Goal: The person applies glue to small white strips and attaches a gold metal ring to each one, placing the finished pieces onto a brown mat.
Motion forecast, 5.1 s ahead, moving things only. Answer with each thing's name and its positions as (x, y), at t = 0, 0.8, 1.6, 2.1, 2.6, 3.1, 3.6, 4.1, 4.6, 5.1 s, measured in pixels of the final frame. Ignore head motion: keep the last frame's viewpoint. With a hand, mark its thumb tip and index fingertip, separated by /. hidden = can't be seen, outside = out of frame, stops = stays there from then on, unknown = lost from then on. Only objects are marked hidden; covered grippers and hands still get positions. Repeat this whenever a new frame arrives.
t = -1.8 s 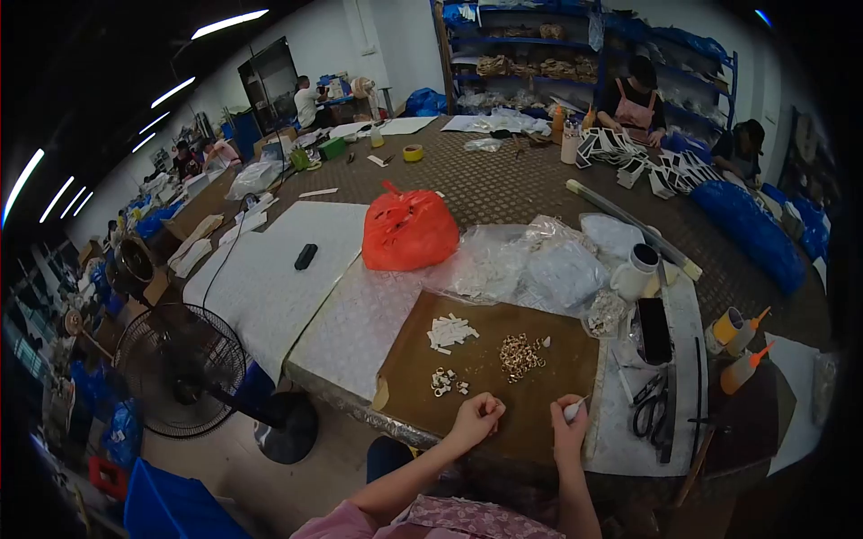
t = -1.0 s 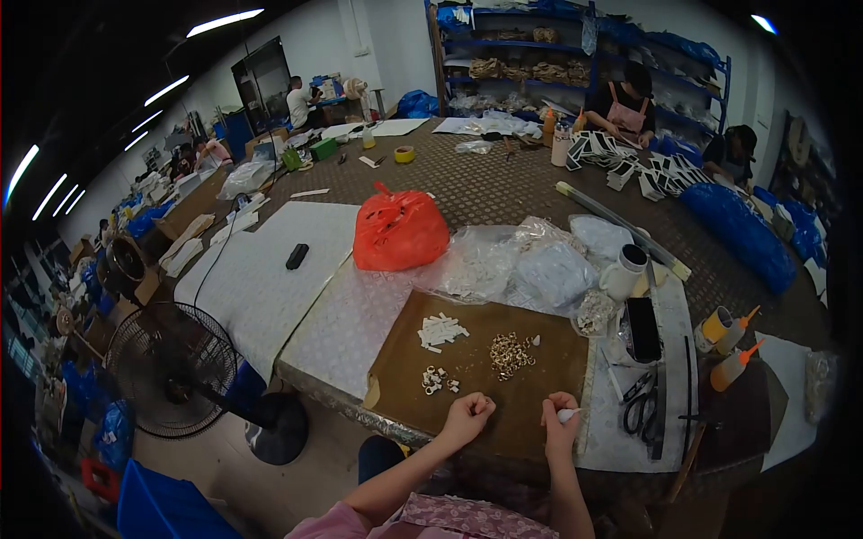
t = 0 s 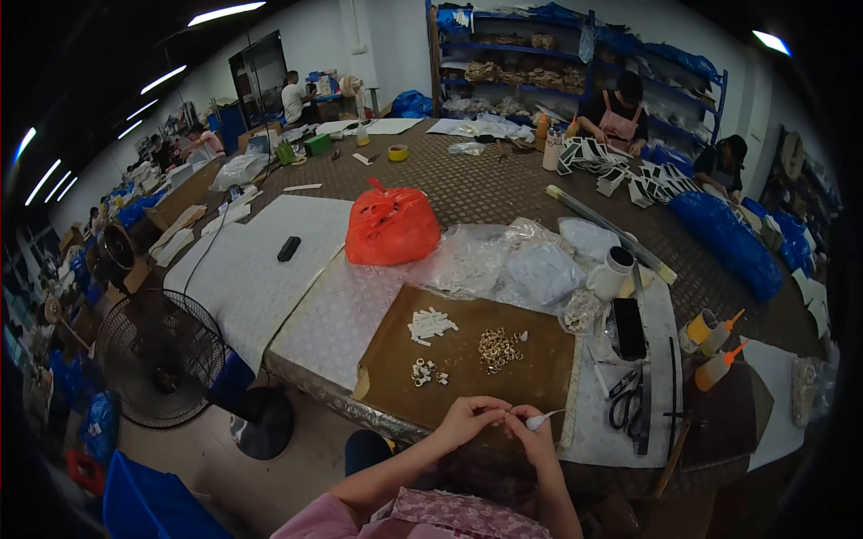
folded white strip with gold ring: (507, 412) (508, 413) (496, 406) hidden hidden hidden (501, 414) (479, 394) hidden hidden
left hand: (501, 414)/(507, 409) (506, 412)/(510, 406) (491, 403)/(484, 400) (490, 404)/(472, 406) (485, 406)/(467, 408) (485, 404)/(471, 405) (495, 419)/(496, 412) (473, 391)/(478, 387) (452, 325)/(452, 318) (494, 378)/(492, 373)
right hand: (510, 418)/(510, 416) (511, 418)/(514, 417) (509, 419)/(511, 413) (510, 417)/(511, 413) (510, 416)/(511, 413) (509, 417)/(510, 412) (508, 418)/(510, 413) (505, 415)/(508, 413) (510, 414)/(511, 411) (519, 406)/(519, 399)

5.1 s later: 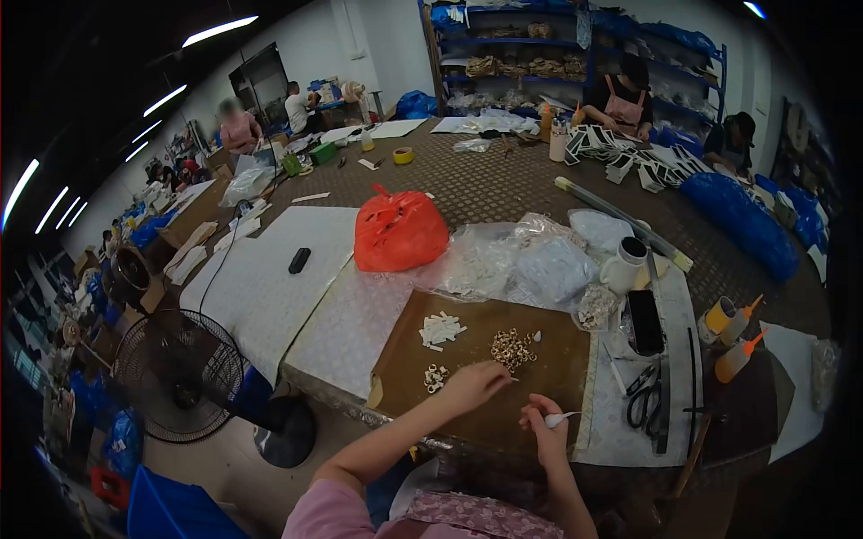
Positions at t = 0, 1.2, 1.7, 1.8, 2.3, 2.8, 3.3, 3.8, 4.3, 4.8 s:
small white glue bottle with needle tip: (554, 420) (558, 423) (564, 419) (562, 419) (562, 418) (557, 421) (555, 422) (553, 424) (571, 436) (571, 436)
small white strip: (514, 380) (526, 406) (532, 403) (531, 404) (528, 406) (531, 408) (527, 411) (508, 406) (509, 411) (510, 413)
gold metal ring: hidden hidden (522, 400) (525, 401) (526, 405) (519, 405) (512, 405) (505, 405) (506, 411) (507, 413)
left hand: (505, 383)/(503, 378) (502, 372)/(503, 363) (517, 397)/(523, 391) (517, 400)/(523, 394) (522, 403)/(533, 397) (524, 411)/(529, 404) (520, 415)/(525, 407) (500, 405)/(505, 398) stops
right hand: (531, 410)/(532, 403) (535, 411)/(536, 407) (542, 407)/(541, 403) (540, 409)/(539, 405) (539, 409)/(537, 406) (533, 415)/(535, 410) (530, 415)/(533, 413) (544, 433)/(553, 419) (560, 442)/(572, 425) (565, 441)/(575, 425)

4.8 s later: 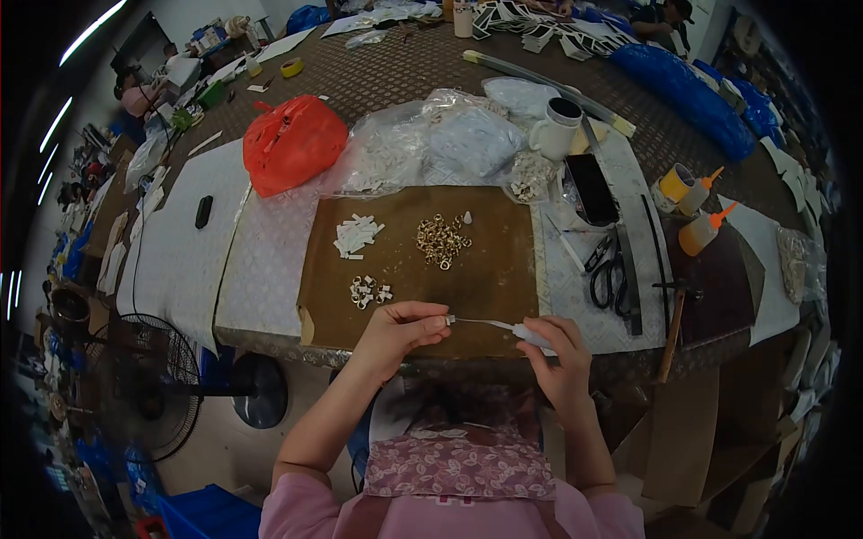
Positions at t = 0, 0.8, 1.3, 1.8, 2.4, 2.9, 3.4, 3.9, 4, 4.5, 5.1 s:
small white glue bottle with needle tip: (531, 337) (533, 341) (551, 329) (525, 299) (532, 299) (508, 283) (508, 284) (507, 285) (504, 285) (505, 289) (492, 315)
right hand: (525, 344)/(532, 323) (527, 348)/(534, 326) (540, 335)/(549, 315) (524, 302)/(525, 290) (530, 302)/(529, 291) (509, 287)/(506, 276) unknown

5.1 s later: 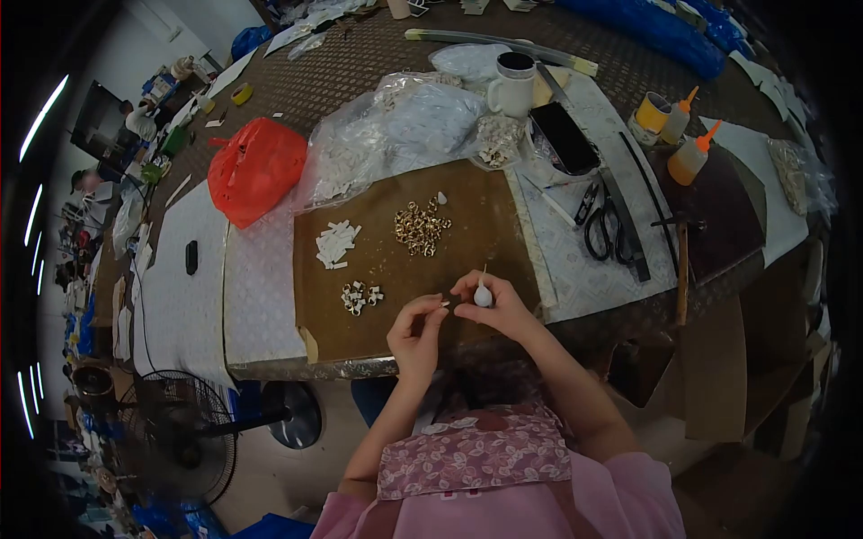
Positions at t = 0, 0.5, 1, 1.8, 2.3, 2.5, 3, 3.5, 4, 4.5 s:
small white glue bottle with needle tip: (483, 295) (491, 292) (499, 285) (498, 286) (508, 280) (510, 281) (507, 280) (504, 283) (497, 291) (493, 287)
small white strip: (445, 305) (375, 299) hidden hidden hidden hidden hidden hidden hidden hidden
small white strip: hidden hidden hidden hidden (465, 278) (469, 275) (462, 279) (459, 287) (457, 291) (435, 293)
gold metal ring: hidden hidden hidden hidden hidden (433, 246) (447, 280) (455, 289) (454, 293) (431, 295)
left hand: (442, 311)/(438, 303) (373, 301)/(374, 294) (342, 254)/(338, 250) (406, 266)/(399, 263) (429, 267)/(426, 263) (432, 254)/(424, 246) (439, 281)/(443, 269) (453, 291)/(458, 278) (451, 293)/(454, 284) (426, 299)/(427, 289)
right hand: (458, 313)/(460, 298) (464, 298)/(463, 293) (467, 286)/(468, 281) (466, 283)/(462, 274) (473, 279)/(469, 272) (478, 278)/(474, 273) (475, 280)/(471, 272) (473, 285)/(470, 281) (465, 296)/(467, 292) (475, 299)/(475, 279)

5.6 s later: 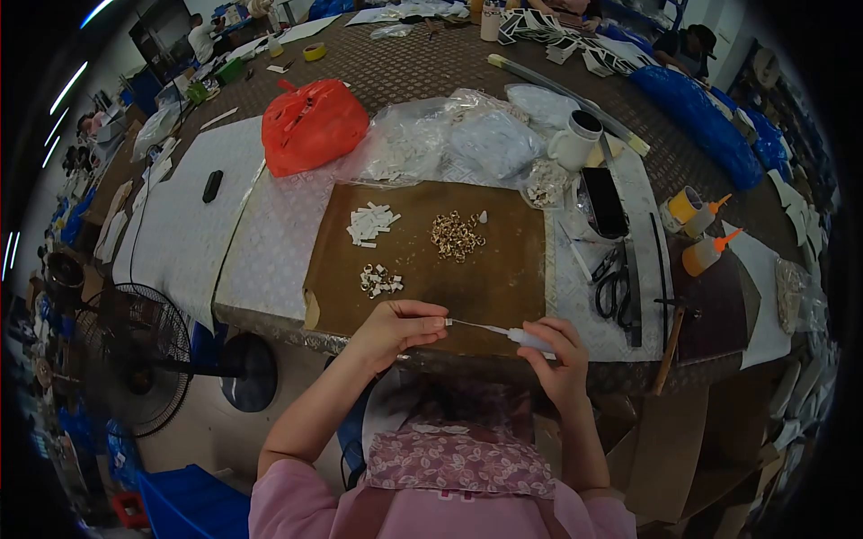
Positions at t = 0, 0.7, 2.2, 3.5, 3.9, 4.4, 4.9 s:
small white glue bottle with needle tip: (530, 341) (529, 342) (554, 325) (510, 304) stops
left hand: (435, 322)/(440, 312) (437, 320)/(442, 312) (439, 328)/(441, 318) (451, 311)/(427, 314) stops
right hand: (521, 351)/(530, 327) (523, 350)/(530, 326) (564, 325)/(556, 311) (489, 292)/(491, 286) (485, 293)/(486, 289) stops

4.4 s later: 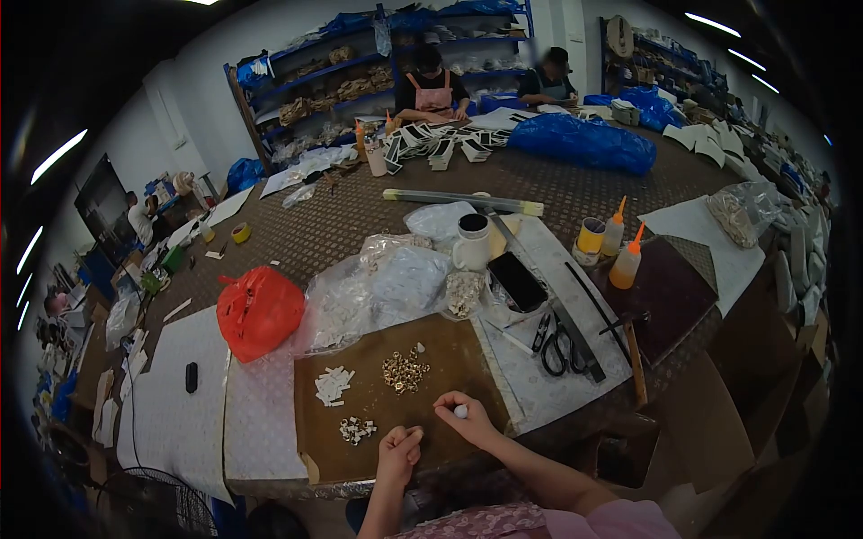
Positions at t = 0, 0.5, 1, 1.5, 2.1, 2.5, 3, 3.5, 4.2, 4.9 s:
small white glue bottle with needle tip: (461, 411) (463, 412) (458, 417) (458, 414) (464, 415) (469, 407) (467, 409) (465, 409) (477, 402) (479, 402)
left hand: (418, 435)/(400, 445) (416, 435)/(397, 446) (417, 423)/(411, 429) (426, 420)/(425, 410) (429, 421)/(429, 414) (359, 429)/(354, 423) (342, 414)/(338, 408) (332, 403)/(328, 402) (356, 403)/(354, 400) (396, 391)/(389, 392)

